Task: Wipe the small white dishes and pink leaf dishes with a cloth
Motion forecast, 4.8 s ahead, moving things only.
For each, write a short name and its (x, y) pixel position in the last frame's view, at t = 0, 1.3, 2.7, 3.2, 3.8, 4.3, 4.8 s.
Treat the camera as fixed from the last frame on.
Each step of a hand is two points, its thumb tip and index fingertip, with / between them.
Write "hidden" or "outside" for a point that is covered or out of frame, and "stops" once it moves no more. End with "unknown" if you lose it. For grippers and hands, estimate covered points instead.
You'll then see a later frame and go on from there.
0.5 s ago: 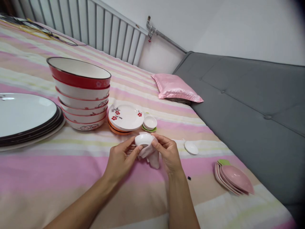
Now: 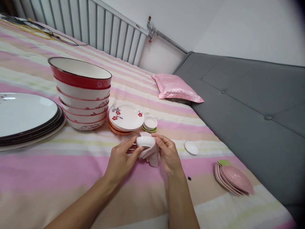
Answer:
small white dish: (146, 141) (146, 142) (145, 139) (143, 138) (144, 139) (142, 146) (142, 146)
right hand: (157, 138)/(153, 135) (151, 145)/(152, 137) (152, 142)/(152, 134) (151, 142)/(155, 137) (152, 144)/(154, 139) (146, 149)/(146, 144) (149, 146)/(150, 142)

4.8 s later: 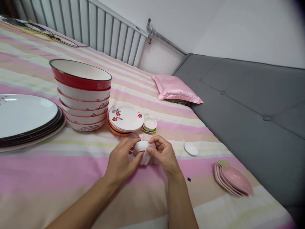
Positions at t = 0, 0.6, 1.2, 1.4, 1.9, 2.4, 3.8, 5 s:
small white dish: (142, 146) (146, 140) (145, 140) (145, 139) (144, 139) (145, 141) (144, 139) (142, 139)
left hand: (141, 151)/(141, 139) (143, 148)/(143, 142) (142, 147)/(143, 141) (142, 148)/(142, 141) (139, 145)/(138, 131) (139, 146)/(140, 132) (143, 146)/(143, 140) (140, 145)/(139, 135)
right hand: (149, 147)/(150, 143) (153, 143)/(154, 136) (152, 142)/(151, 135) (151, 143)/(149, 135) (150, 144)/(148, 135) (149, 145)/(146, 135) (151, 142)/(151, 132) (150, 142)/(145, 143)

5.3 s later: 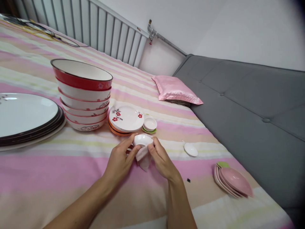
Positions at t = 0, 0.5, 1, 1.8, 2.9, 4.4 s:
right hand: (150, 144)/(148, 148) (149, 142)/(146, 144) (150, 141)/(149, 138) (148, 145)/(150, 150) (153, 141)/(149, 144) (151, 143)/(149, 148)

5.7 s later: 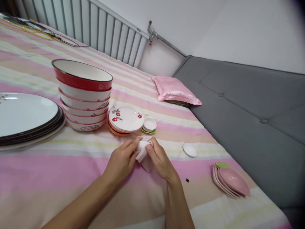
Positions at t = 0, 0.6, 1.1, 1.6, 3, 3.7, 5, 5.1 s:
small white dish: (143, 146) (145, 139) (137, 145) (135, 145) (140, 152) (141, 156) (145, 144) (144, 145)
pale pink cloth: (145, 158) (144, 151) (144, 139) (142, 137) (158, 146) (146, 149) (151, 147) (148, 148)
left hand: (137, 150)/(143, 138) (139, 144)/(140, 139) (139, 143)/(143, 137) (139, 143)/(142, 135) (138, 149)/(141, 143) (143, 157)/(147, 145) (142, 148)/(143, 140) (141, 151)/(142, 146)
right hand: (148, 144)/(147, 150) (149, 141)/(148, 143) (141, 150)/(133, 148) (139, 150)/(134, 140) (165, 136)/(164, 136) (145, 148)/(148, 144) (153, 141)/(149, 141) (153, 142)/(148, 138)

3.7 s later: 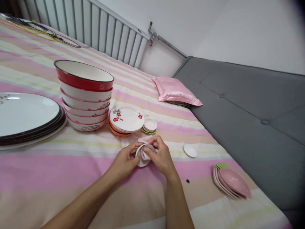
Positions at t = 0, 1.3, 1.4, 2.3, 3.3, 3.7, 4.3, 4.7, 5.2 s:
small white dish: (142, 156) (146, 144) (144, 145) (141, 147) (139, 147) (142, 145) (144, 144) (139, 148) (140, 144)
left hand: (143, 157)/(148, 145) (143, 148)/(143, 140) (142, 151)/(143, 146) (142, 148)/(142, 154) (138, 149)/(142, 147) (143, 148)/(144, 144) (147, 153)/(147, 144) (142, 151)/(141, 154) (146, 148)/(143, 147)
right hand: (145, 148)/(149, 144) (154, 141)/(150, 141) (154, 143)/(149, 138) (150, 144)/(145, 138) (149, 146)/(143, 139) (150, 143)/(146, 137) (153, 141)/(149, 139) (150, 144)/(145, 137) (148, 143)/(146, 145)

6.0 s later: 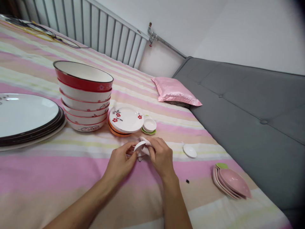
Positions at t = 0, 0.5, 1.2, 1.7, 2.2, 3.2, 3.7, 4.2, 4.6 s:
pale pink cloth: (146, 149) (148, 147) (149, 149) (148, 148) (149, 154) (149, 148) (150, 155) stops
left hand: (140, 151)/(142, 146) (144, 152)/(143, 148) (147, 152)/(144, 145) (142, 151)/(142, 146) (145, 150)/(141, 144) (148, 153)/(145, 148) (146, 151)/(142, 145) (147, 154)/(142, 145) (145, 150)/(140, 143)
right hand: (150, 145)/(144, 138) (152, 143)/(147, 137) (151, 142)/(149, 147) (151, 143)/(146, 140) (151, 142)/(148, 146) (153, 141)/(148, 140) (151, 142)/(148, 146) stops

